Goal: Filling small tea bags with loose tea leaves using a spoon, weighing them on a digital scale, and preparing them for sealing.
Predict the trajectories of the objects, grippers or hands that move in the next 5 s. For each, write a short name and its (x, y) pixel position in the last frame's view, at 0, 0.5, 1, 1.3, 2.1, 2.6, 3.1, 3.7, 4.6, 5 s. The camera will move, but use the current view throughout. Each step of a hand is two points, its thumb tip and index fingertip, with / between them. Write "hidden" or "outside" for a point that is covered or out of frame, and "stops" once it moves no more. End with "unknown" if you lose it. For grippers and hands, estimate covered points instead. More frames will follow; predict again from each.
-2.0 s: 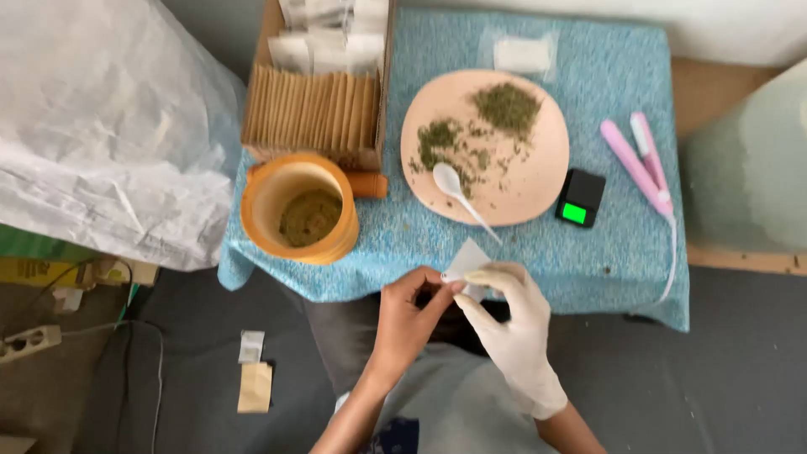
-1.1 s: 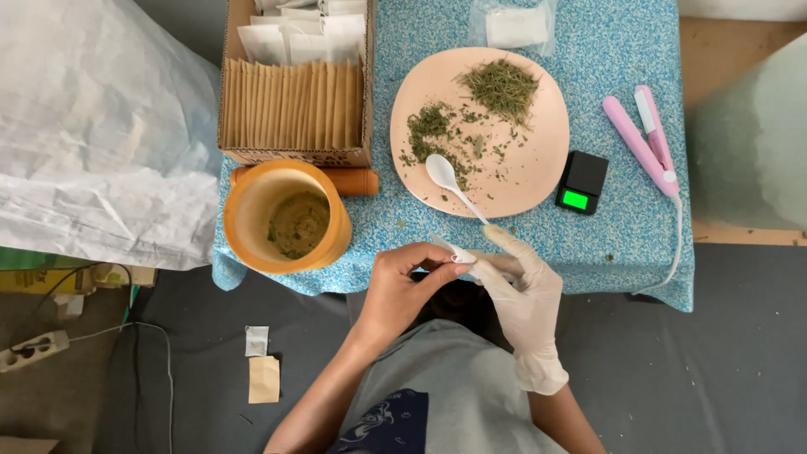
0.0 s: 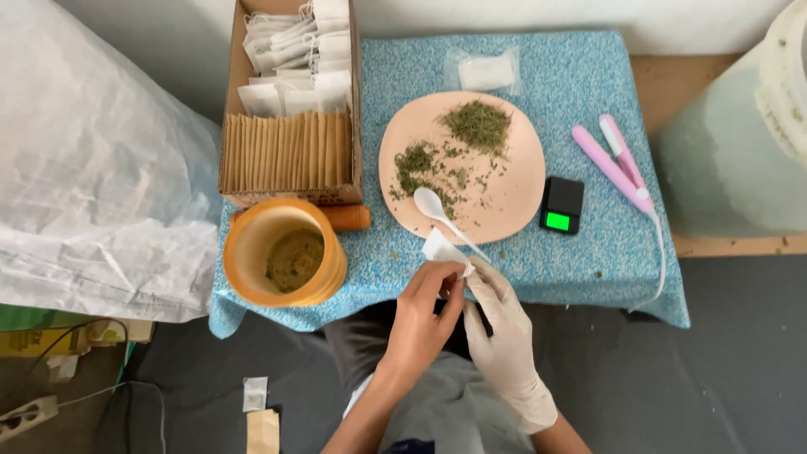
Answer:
white drawstring tea bag: (444, 250) (481, 230) (473, 230) (472, 243) (459, 218) (494, 207) (475, 227) (459, 253) (461, 279) (461, 279)
left hand: (462, 284)/(466, 269) (469, 256)/(471, 251) (471, 260)/(466, 248) (442, 253)/(441, 240) (461, 231)/(466, 197) (476, 222)/(489, 190) (454, 231)/(464, 212) (448, 254)/(464, 235) (451, 262)/(464, 258) (466, 301)/(473, 244)
right hand: (471, 299)/(466, 270) (483, 272)/(486, 241) (493, 274)/(485, 255) (478, 266)/(490, 259) (476, 228)/(466, 219) (509, 212)/(470, 213) (493, 235)/(492, 238) (471, 279)/(439, 253) (469, 327)/(473, 278) (474, 346)/(450, 264)

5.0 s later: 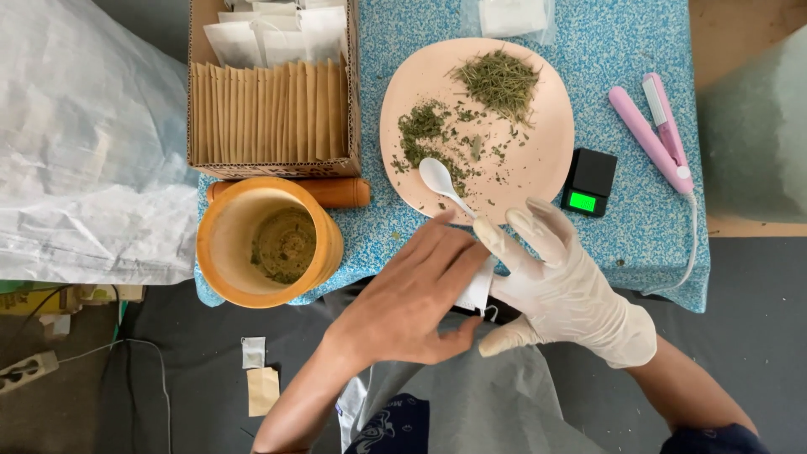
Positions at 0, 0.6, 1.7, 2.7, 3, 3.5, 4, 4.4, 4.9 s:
white drawstring tea bag: (475, 289) (470, 292) (490, 303) (472, 256) (466, 232) (460, 232) (447, 227) (429, 211) (418, 171)
white plastic spoon: (450, 193) (450, 193) (450, 193) (450, 193) (450, 193) (450, 193) (450, 193) (451, 191) (482, 129)
left hand: (480, 315)/(493, 253) (475, 268)/(464, 267) (495, 272)/(501, 255) (477, 276)/(491, 229) (470, 247)/(481, 205) (469, 252)/(475, 204) (459, 246)/(458, 194) (445, 226)/(425, 178) (437, 185)/(410, 139)
right hand: (487, 364)/(462, 265) (491, 364)/(455, 266) (472, 353)/(468, 253) (487, 223)/(495, 234) (467, 204)/(480, 215) (464, 206)/(457, 203) (467, 233)/(465, 212) (466, 218)/(480, 200) (508, 153)/(510, 151)

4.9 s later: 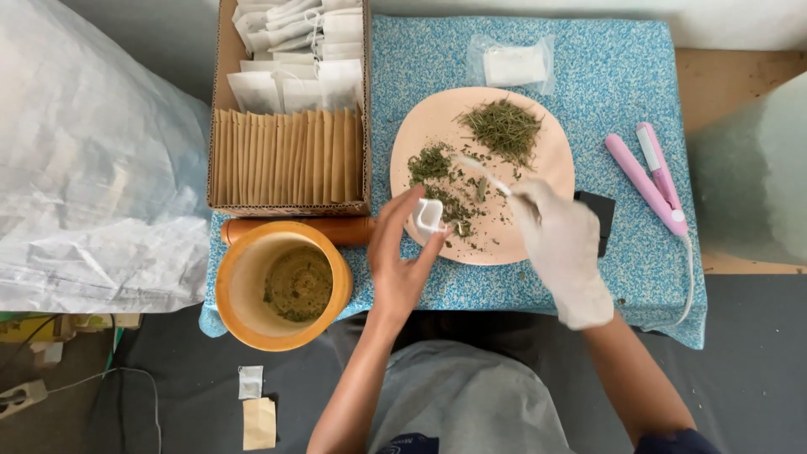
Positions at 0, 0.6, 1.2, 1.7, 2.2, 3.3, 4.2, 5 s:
white drawstring tea bag: (427, 217) (419, 193) (434, 197) (447, 207) (445, 212) (428, 205) (418, 200) (414, 211)
white plastic spoon: (487, 175) (451, 188) (477, 207) (511, 198) (502, 202) (529, 179) (470, 234) (455, 233)
left hand: (445, 230)/(420, 188) (436, 201)/(408, 168) (453, 209)/(423, 167) (467, 226)/(445, 175) (465, 228)/(448, 176) (448, 218)/(427, 176) (443, 213)/(406, 170) (442, 224)/(401, 181)
right hand: (511, 199)/(513, 196) (475, 208)/(473, 205) (503, 226)/(501, 217) (554, 206)/(546, 206) (554, 207)/(539, 197) (599, 180)/(604, 210) (497, 255)/(500, 250) (483, 260)/(491, 259)

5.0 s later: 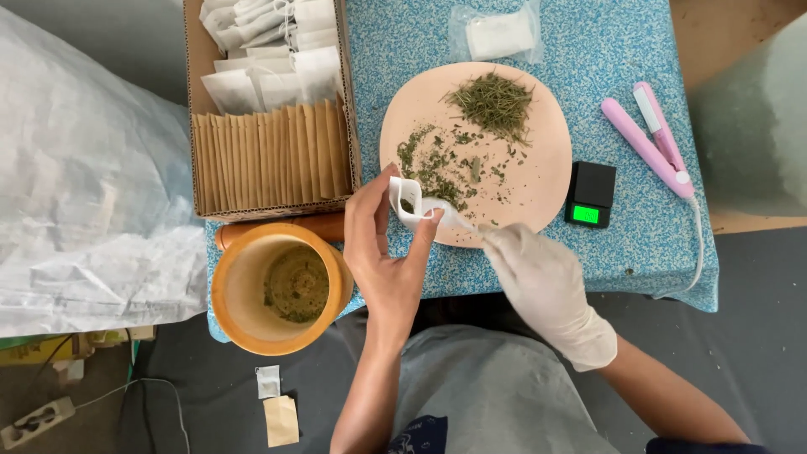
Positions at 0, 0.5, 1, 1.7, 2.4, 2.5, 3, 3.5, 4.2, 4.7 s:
white drawstring tea bag: (406, 201) (406, 198) (410, 211) (412, 213) (419, 218) (419, 218) (418, 214) stops
white plastic spoon: (454, 218) (450, 214) (452, 143) (459, 140) (443, 171) (451, 159) (468, 163) (485, 156) (489, 184) (497, 139)
left hand: (436, 211)/(390, 171) (434, 209)/(388, 171) (435, 218)/(393, 186) (437, 222)/(398, 190) stops
right hand: (484, 243)/(492, 241) (478, 238)/(488, 237) (477, 156)/(466, 155) (482, 149)/(476, 144) (475, 165)/(458, 159) (484, 155)/(468, 152) (496, 172)/(486, 171) (514, 162)/(506, 158) (523, 198)/(513, 192) (521, 161)/(512, 152)

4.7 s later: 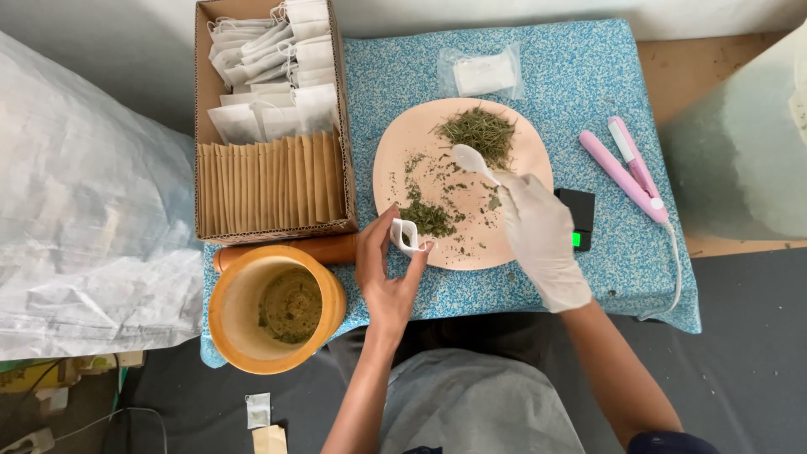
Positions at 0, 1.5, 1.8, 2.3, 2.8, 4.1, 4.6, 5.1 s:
white drawstring tea bag: (405, 235) (408, 206) (420, 219) (422, 220) (425, 225) (400, 224) (402, 242) (402, 268)
white plastic spoon: (480, 168) (454, 226) (478, 216) (480, 212) (475, 213) (466, 156) (441, 204) (442, 243)
left hand: (428, 243)/(391, 213) (435, 215)/(402, 176) (444, 234)/(415, 190) (448, 238)/(420, 189) (443, 241)/(429, 196) (420, 239)/(394, 197) (417, 249)/(389, 217) (419, 271)/(389, 243)
right hand: (503, 188)/(495, 179) (477, 243)/(472, 236) (513, 228)/(501, 219) (522, 208)/(511, 207) (524, 198)/(502, 203) (506, 153)/(503, 148) (477, 202)/(471, 202) (481, 259)/(471, 255)

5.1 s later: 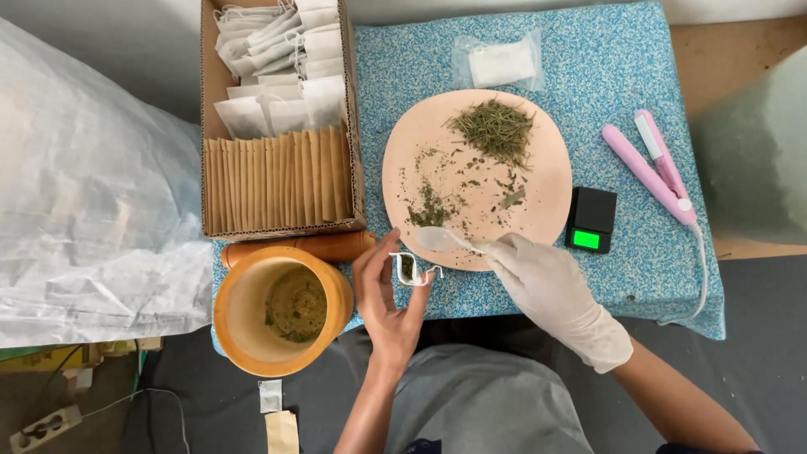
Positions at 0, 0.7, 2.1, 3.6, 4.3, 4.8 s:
white drawstring tea bag: (409, 269) (405, 220) (410, 229) (428, 207) (431, 217) (442, 217)
white plastic spoon: (451, 241) (431, 185) (448, 185) (468, 226) (486, 209) (468, 201)
left hand: (426, 272)/(395, 243) (425, 232)/(391, 195) (428, 241)/(403, 204) (445, 224)/(419, 183) (449, 231)/(436, 188) (456, 237)/(442, 193)
right hand: (492, 259)/(481, 254) (469, 190)/(457, 186) (481, 182)/(464, 182) (497, 246)/(486, 235) (540, 211)/(509, 205) (494, 182)/(526, 207)

